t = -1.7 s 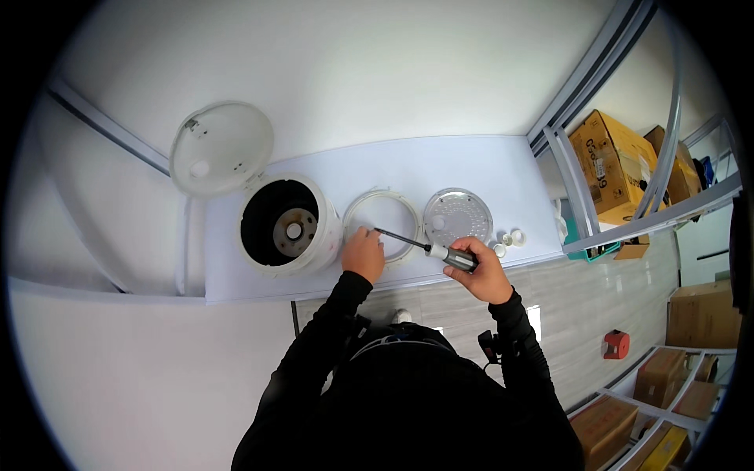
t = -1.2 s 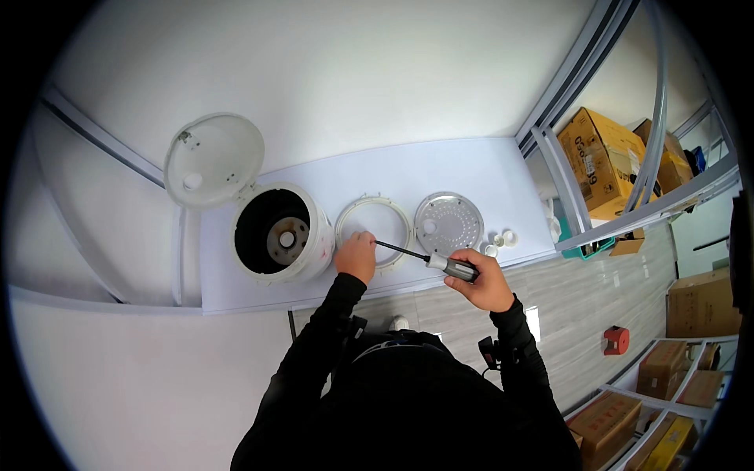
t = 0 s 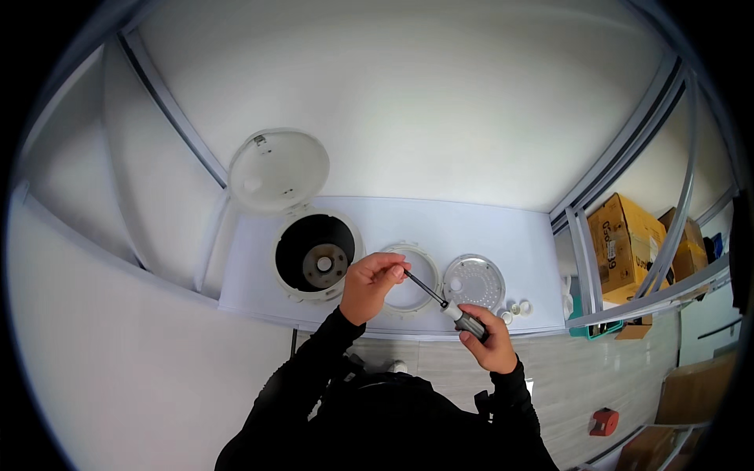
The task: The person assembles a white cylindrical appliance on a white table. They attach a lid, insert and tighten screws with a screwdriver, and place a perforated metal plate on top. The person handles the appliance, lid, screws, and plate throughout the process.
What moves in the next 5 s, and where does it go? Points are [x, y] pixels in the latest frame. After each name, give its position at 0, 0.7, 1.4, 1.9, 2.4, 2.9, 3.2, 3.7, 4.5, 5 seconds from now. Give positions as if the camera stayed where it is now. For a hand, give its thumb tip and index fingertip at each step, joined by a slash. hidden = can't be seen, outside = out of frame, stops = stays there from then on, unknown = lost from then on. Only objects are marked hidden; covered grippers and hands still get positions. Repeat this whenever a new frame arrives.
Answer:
grey-handled screwdriver: [451, 310] [354, 247] [297, 204] [300, 207] [297, 204] [298, 198] [292, 193] stops
small screw: [403, 268] [317, 191] [276, 160] [280, 159] [277, 158] [278, 158] [270, 153] stops
left hand: [397, 268]/[401, 257] [344, 249]/[350, 215] [301, 221]/[325, 200] [305, 224]/[330, 203] [303, 223]/[327, 200] [301, 217]/[325, 195] [297, 208]/[325, 195] [300, 211]/[326, 190] [286, 208]/[320, 186] [293, 207]/[319, 191]
right hand: [460, 334]/[461, 309] [364, 285]/[373, 253] [293, 241]/[292, 207] [293, 247]/[294, 209] [292, 246]/[290, 205] [289, 222]/[314, 206] [282, 237]/[293, 199] [280, 229]/[292, 200] [292, 221]/[314, 204] [289, 223]/[309, 205]

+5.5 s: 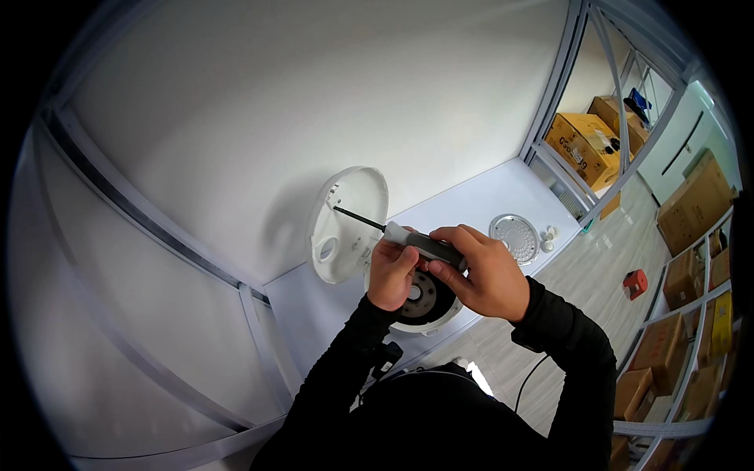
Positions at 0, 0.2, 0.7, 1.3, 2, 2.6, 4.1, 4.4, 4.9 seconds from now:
grey-handled screwdriver: [396, 233] [398, 234] [420, 252] [507, 227] [523, 217] [516, 219] [480, 238] [479, 239] [474, 242]
perforated round metal plate: [514, 238] [514, 238] [514, 238] [514, 238] [514, 238] [510, 239] [471, 263] stops
left hand: [411, 248]/[414, 229] [415, 249]/[415, 226] [438, 269]/[436, 241] [495, 258]/[491, 230] [513, 276]/[498, 249] [512, 273]/[488, 241] [479, 273]/[444, 269] [474, 275]/[442, 272] [465, 280]/[435, 275]
right hand: [435, 269]/[436, 239] [438, 269]/[437, 236] [457, 283]/[450, 245] [517, 242]/[509, 218] [530, 232]/[526, 225] [523, 236]/[521, 234] [492, 254]/[488, 254] [492, 255]/[487, 255] [487, 257]/[482, 256]

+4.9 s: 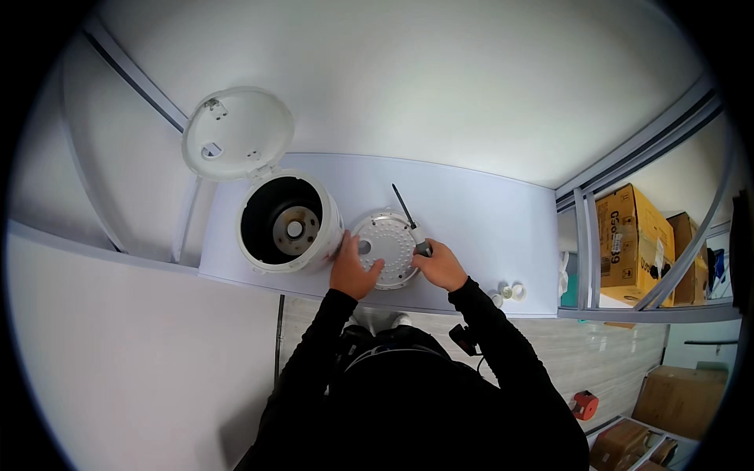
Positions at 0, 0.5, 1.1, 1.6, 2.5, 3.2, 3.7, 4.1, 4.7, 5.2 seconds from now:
grey-handled screwdriver: [417, 234] [417, 237] [420, 239] [417, 241] [421, 242] [442, 243] [441, 266] [428, 281] [376, 325] [374, 343]
left hand: [379, 262]/[356, 237] [383, 263]/[361, 233] [384, 262]/[365, 232] [384, 266]/[361, 230] [388, 264]/[374, 233] [397, 269]/[393, 267] [379, 236]/[382, 233] [364, 243]/[369, 241] [317, 278]/[327, 277] [319, 294]/[326, 293]
right hand: [414, 258]/[417, 254] [415, 261]/[419, 256] [417, 261]/[423, 256] [417, 264]/[424, 259] [421, 263]/[427, 252] [442, 266]/[447, 255] [455, 286]/[454, 266] [441, 302]/[440, 281] [387, 345]/[387, 324] [386, 363]/[396, 346]

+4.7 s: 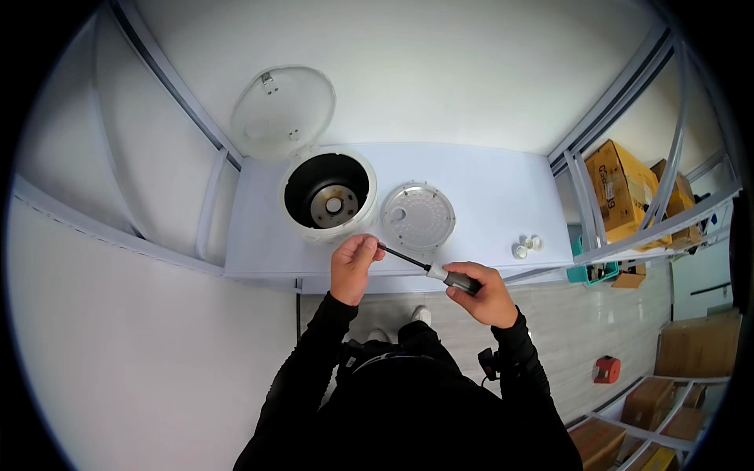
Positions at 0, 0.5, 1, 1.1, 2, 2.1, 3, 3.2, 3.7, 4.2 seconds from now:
grey-handled screwdriver: [436, 272] [437, 290] [472, 275] [479, 261] [472, 236] [472, 237] [453, 218] [448, 223] hidden hidden
left hand: [370, 240]/[378, 241] [375, 255]/[380, 255] [410, 265]/[410, 251] [419, 261]/[415, 242] [432, 250]/[431, 249] stops
right hand: [449, 291]/[446, 269] [453, 307]/[459, 286] [491, 284]/[502, 275] [495, 274]/[508, 265] [482, 239]/[492, 227] [481, 238]/[491, 226] [444, 220]/[454, 202] [444, 225]/[452, 206] stops

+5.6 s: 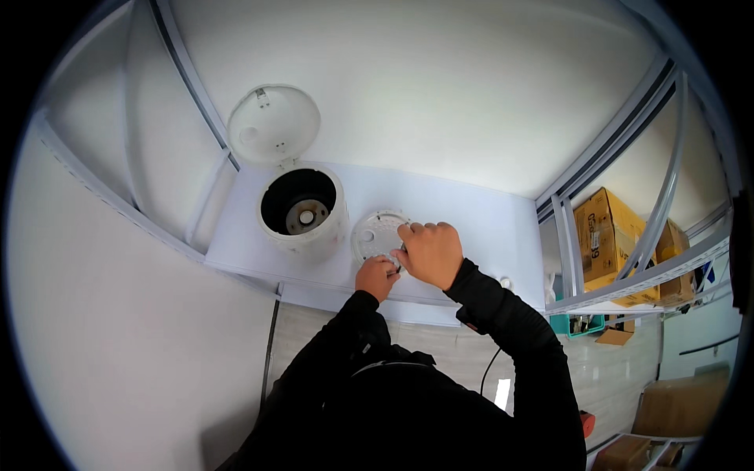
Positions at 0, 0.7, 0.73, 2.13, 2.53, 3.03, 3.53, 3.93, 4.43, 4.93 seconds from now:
grey-handled screwdriver: [403, 251] [404, 252] [405, 252] [473, 248] [485, 238] [489, 236] [492, 247] [478, 249] [457, 235] [443, 234]
left hand: [398, 276]/[393, 273] [401, 277]/[395, 276] [401, 277]/[395, 276] [421, 227]/[422, 229] [423, 220]/[426, 222] [425, 224]/[429, 224] [432, 228]/[433, 230] [431, 239]/[421, 228] [412, 257]/[410, 248] [414, 263]/[412, 252]
right hand: [403, 256]/[409, 239] [399, 251]/[415, 245] [400, 251]/[416, 245] [506, 250]/[505, 258] [519, 235]/[515, 239] [516, 242]/[516, 236] [519, 255]/[510, 247] [502, 257]/[502, 245] [465, 235]/[477, 228] [448, 229]/[461, 226]

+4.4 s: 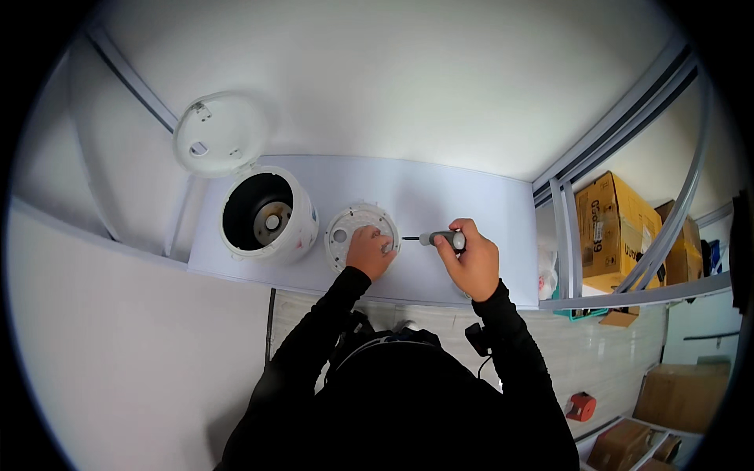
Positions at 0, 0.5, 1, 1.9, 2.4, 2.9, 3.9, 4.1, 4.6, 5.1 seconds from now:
grey-handled screwdriver: [429, 239] [414, 237] [414, 233] hidden hidden hidden [406, 232] stops
right hand: [438, 239]/[453, 230] [420, 232]/[434, 226] [407, 227]/[430, 226] [401, 229]/[414, 221] [404, 235]/[413, 210] [397, 232]/[415, 215] [398, 231]/[414, 216] [404, 228]/[415, 216] [399, 226]/[413, 215] [405, 233]/[410, 219]

